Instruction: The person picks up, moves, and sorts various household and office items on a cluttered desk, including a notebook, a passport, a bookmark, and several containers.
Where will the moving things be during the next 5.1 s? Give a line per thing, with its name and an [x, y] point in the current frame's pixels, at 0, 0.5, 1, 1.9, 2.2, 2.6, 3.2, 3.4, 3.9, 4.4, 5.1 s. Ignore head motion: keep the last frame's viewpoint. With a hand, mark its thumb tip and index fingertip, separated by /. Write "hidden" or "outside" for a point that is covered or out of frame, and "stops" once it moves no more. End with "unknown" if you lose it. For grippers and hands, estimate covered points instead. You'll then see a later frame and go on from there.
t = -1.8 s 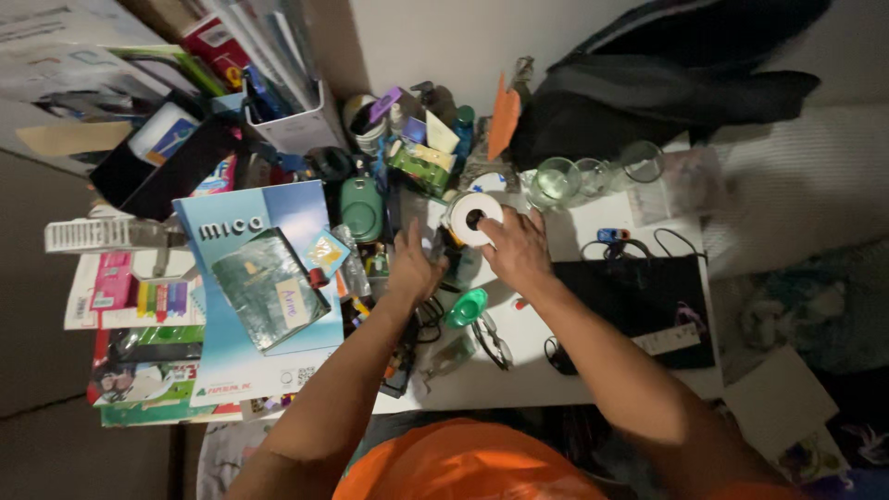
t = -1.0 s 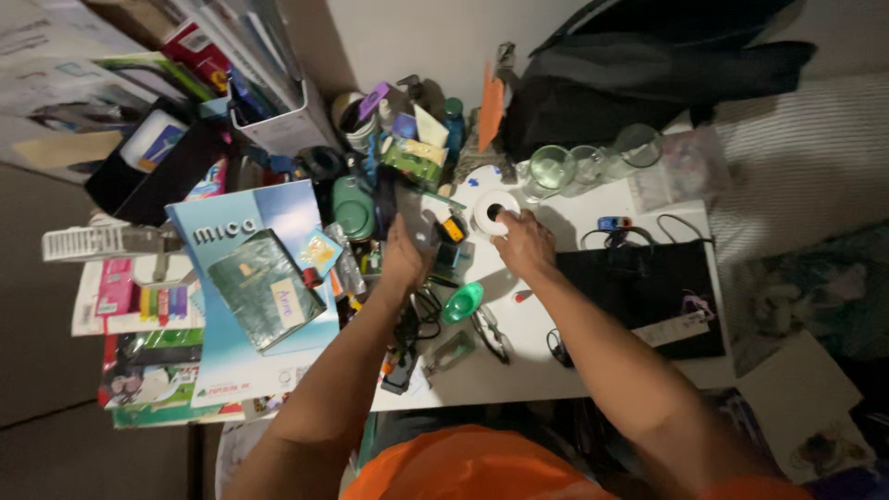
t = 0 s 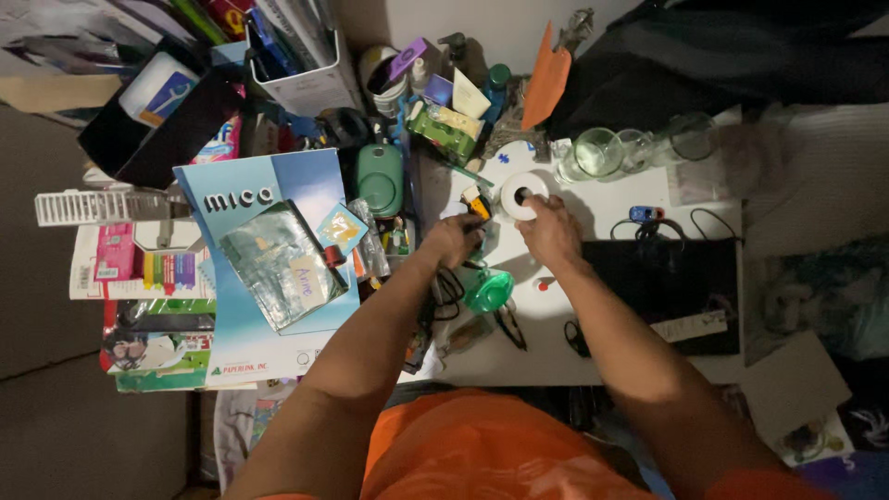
white tissue roll: [524, 196] [527, 196] [527, 196] [527, 196] [527, 196] [527, 196] [527, 196] [527, 196] [529, 210] [548, 218] [548, 218]
green plastic bottle: [489, 290] [489, 290] [516, 282] [518, 282] [518, 282] [521, 295] [498, 255] [503, 189] [554, 142] [550, 158] [536, 141]
small blue box with dark top: [482, 239] [482, 239] [469, 208] [537, 203] [614, 216] [590, 217] [590, 206] stops
left hand: [481, 234]/[478, 222] [463, 261]/[478, 219] [485, 238]/[465, 202] [564, 269]/[550, 203] [644, 276]/[641, 210] [549, 337]/[548, 284] [530, 290]/[516, 258] [537, 225]/[530, 186] [569, 163]/[571, 123] [572, 167]/[568, 127] [558, 188]/[569, 121]
right hand: [519, 225]/[528, 201] [518, 310]/[488, 264] [519, 312]/[523, 278] [556, 305]/[590, 224] [616, 255]/[655, 205] [587, 246]/[619, 207] [594, 233]/[636, 200] [554, 241]/[588, 186] [533, 243]/[552, 187] [568, 290]/[580, 255] [527, 344]/[531, 319]

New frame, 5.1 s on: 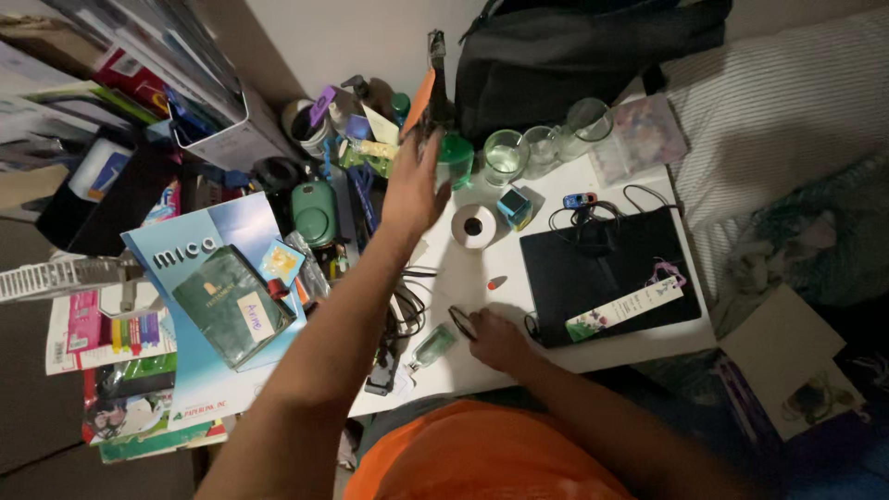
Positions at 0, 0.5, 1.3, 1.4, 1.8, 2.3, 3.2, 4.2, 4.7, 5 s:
black eyeglasses: [463, 324] [483, 281] [440, 308] [433, 313] [395, 338] stops
blue hand fan with white lettering: [363, 192] [363, 192] [355, 205] [340, 219] [229, 277] stops
blue Mica pad with cardboard back: [215, 306] [215, 306] [215, 306] [215, 306] [219, 318] [239, 315] [178, 275] [114, 250] [128, 333] [216, 274]
green passport with name label: [231, 306] [231, 306] [231, 306] [231, 306] [231, 306] [231, 306] [185, 312] [27, 422] stops
left hand: [449, 190]/[435, 131] [419, 308]/[407, 286] [341, 289]/[332, 273] [273, 283]/[257, 274] [211, 316]/[174, 321] [201, 310]/[176, 313] [131, 297]/[125, 290] [48, 286]/[55, 284] [171, 298]/[243, 336] [242, 282]/[298, 287]
right hand: [474, 344]/[475, 320] [490, 300]/[499, 288] [367, 213]/[393, 214] [364, 235]/[391, 231] [262, 299]/[281, 273] [257, 314]/[276, 262] [254, 307]/[254, 289] [272, 253]/[263, 251] [187, 273]/[170, 161] [265, 204]/[277, 162]

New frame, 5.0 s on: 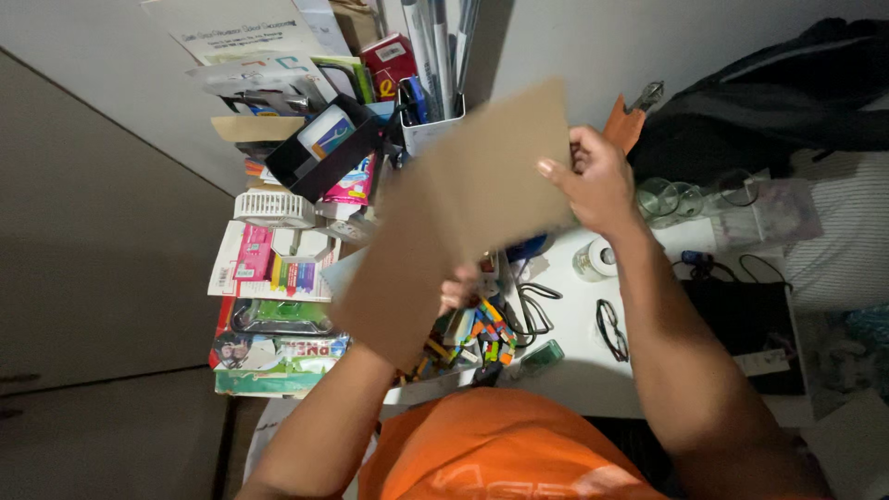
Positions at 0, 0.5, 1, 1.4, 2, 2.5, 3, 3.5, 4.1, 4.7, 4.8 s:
blue Mica pad with cardboard back: [451, 215] [484, 234] [487, 173] [489, 195] [505, 199] [500, 201] [479, 207] [488, 252] [485, 200] [470, 197] [470, 197]
green passport with name label: [385, 271] [385, 271] [385, 271] [385, 271] [385, 271] [385, 271] [385, 271] [411, 283] [387, 270] [370, 276] [368, 276]
left hand: [456, 230]/[484, 253] [452, 169]/[422, 191] [516, 188]/[482, 148] [437, 176]/[417, 151] [491, 225]/[487, 197] [493, 208]/[465, 179] [471, 217]/[466, 216] [389, 264]/[365, 255] [360, 256]/[360, 250] [368, 278]/[323, 279] [368, 278]/[321, 276]
right hand: [537, 168]/[550, 139] [553, 225]/[547, 152] [498, 193]/[503, 173] [514, 162]/[523, 144] [526, 196]/[540, 164] [503, 229]/[507, 184] [478, 211]/[470, 225] [491, 218]/[484, 213] [525, 177]/[500, 180] [481, 242]/[476, 236] [471, 250]/[465, 238]

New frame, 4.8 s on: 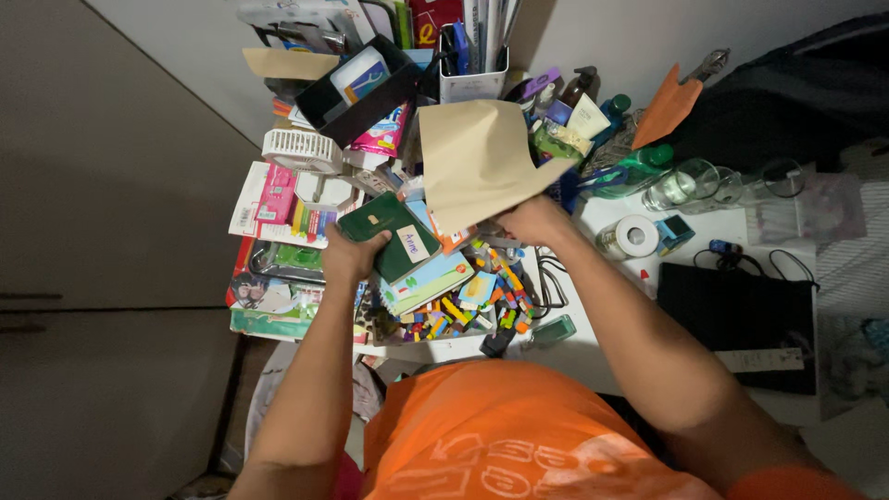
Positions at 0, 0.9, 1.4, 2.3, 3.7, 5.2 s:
black eyeglasses: [629, 302] [629, 302] [629, 302] [629, 302] [734, 305] [740, 312]
blue Mica pad with cardboard back: [483, 167] [483, 167] [483, 167] [483, 167] [483, 167] [549, 326]
green passport with name label: [388, 236] [654, 264] [704, 353] [659, 338] [634, 309] [657, 296]
light blue spiral notebook: [420, 269] [592, 295] [679, 369] [635, 351] [646, 333] [640, 315]
left hand: [386, 237]/[339, 230] [559, 244]/[538, 215] [656, 344]/[626, 315] [638, 344]/[612, 291] [620, 360]/[636, 325] [556, 308]/[548, 273]
right hand: [497, 217]/[493, 204] [638, 274]/[601, 247] [696, 365]/[711, 341] [664, 349]/[655, 339] [743, 324]/[752, 319] [664, 315]/[670, 303]

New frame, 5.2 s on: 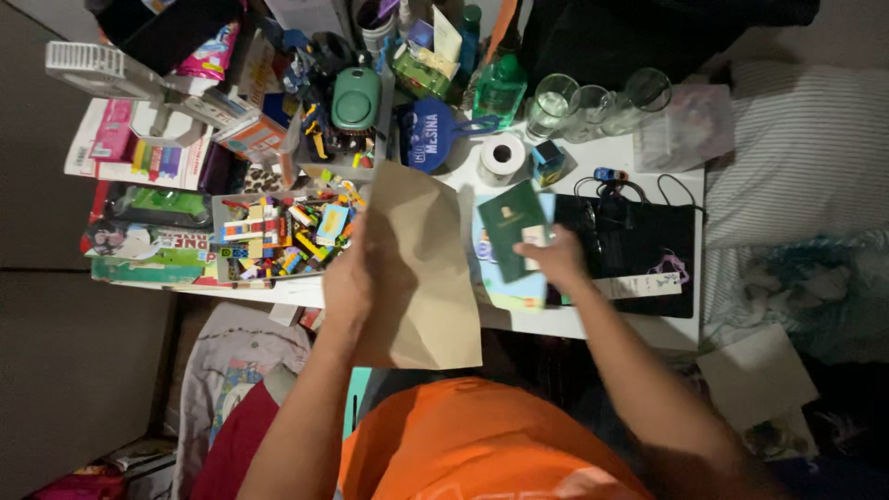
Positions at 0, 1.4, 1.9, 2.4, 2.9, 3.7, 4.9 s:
blue Mica pad with cardboard back: [417, 271] [482, 254] stops
green passport with name label: [515, 231] [494, 229] [499, 212] stops
light blue spiral notebook: [511, 253] [481, 248] [480, 232] stops
white bookmark with pink and blue flowers: hidden [413, 180] [412, 165] [411, 147] [418, 123] [624, 207] [627, 281]
left hand: [372, 248]/[359, 211] [431, 226]/[430, 225] [427, 194]/[425, 186] [424, 183]/[413, 166] [424, 167]/[420, 164] [602, 220]/[611, 225] [455, 306]/[461, 265]
right hand: [519, 250]/[531, 237] [508, 244]/[528, 206] [481, 296]/[470, 258] [493, 281]/[472, 258] [491, 301]/[481, 268] [610, 237]/[604, 227] [537, 279]/[554, 247]

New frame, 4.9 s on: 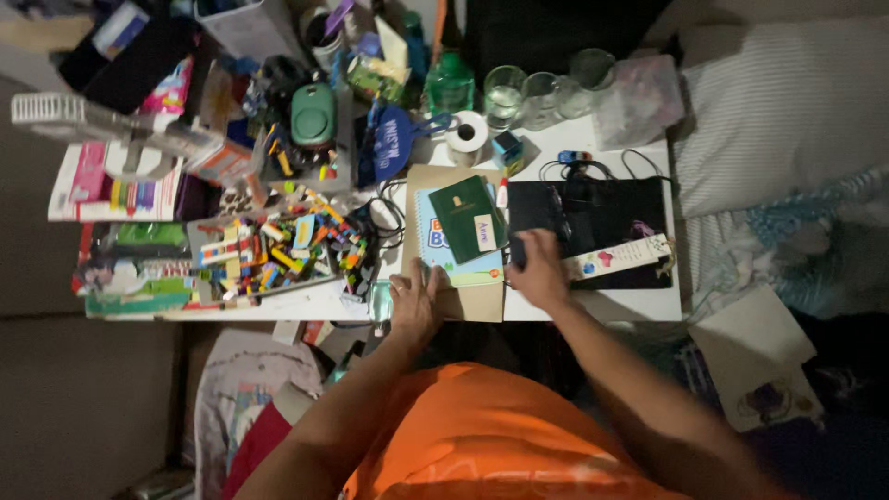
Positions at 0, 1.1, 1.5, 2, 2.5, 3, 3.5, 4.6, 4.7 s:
small clear green sanitizer bottle: [381, 301] [381, 301] [375, 296] [362, 316] [350, 305] [318, 300] hidden hidden hidden
black power adapter with cable: hidden [343, 295] [339, 295] [334, 295] [335, 278] [369, 232] [351, 173] outside outside
orange multicolored toy brick model: [342, 233] [342, 233] [342, 233] [342, 233] [342, 233] [335, 200] hidden [400, 213] [411, 216]
left hand: [434, 306]/[434, 265] [403, 307]/[403, 292] [373, 312]/[358, 290] [360, 329]/[339, 314] [337, 315]/[324, 292] [303, 313]/[285, 288] [367, 290]/[363, 255] [377, 277]/[378, 259] [378, 276]/[379, 257]
right hand: [509, 267]/[521, 233] [447, 301]/[424, 273] [435, 320]/[419, 278] [357, 294]/[335, 290] [348, 281]/[337, 281] [361, 255]/[345, 234] [357, 213]/[324, 160] outside outside

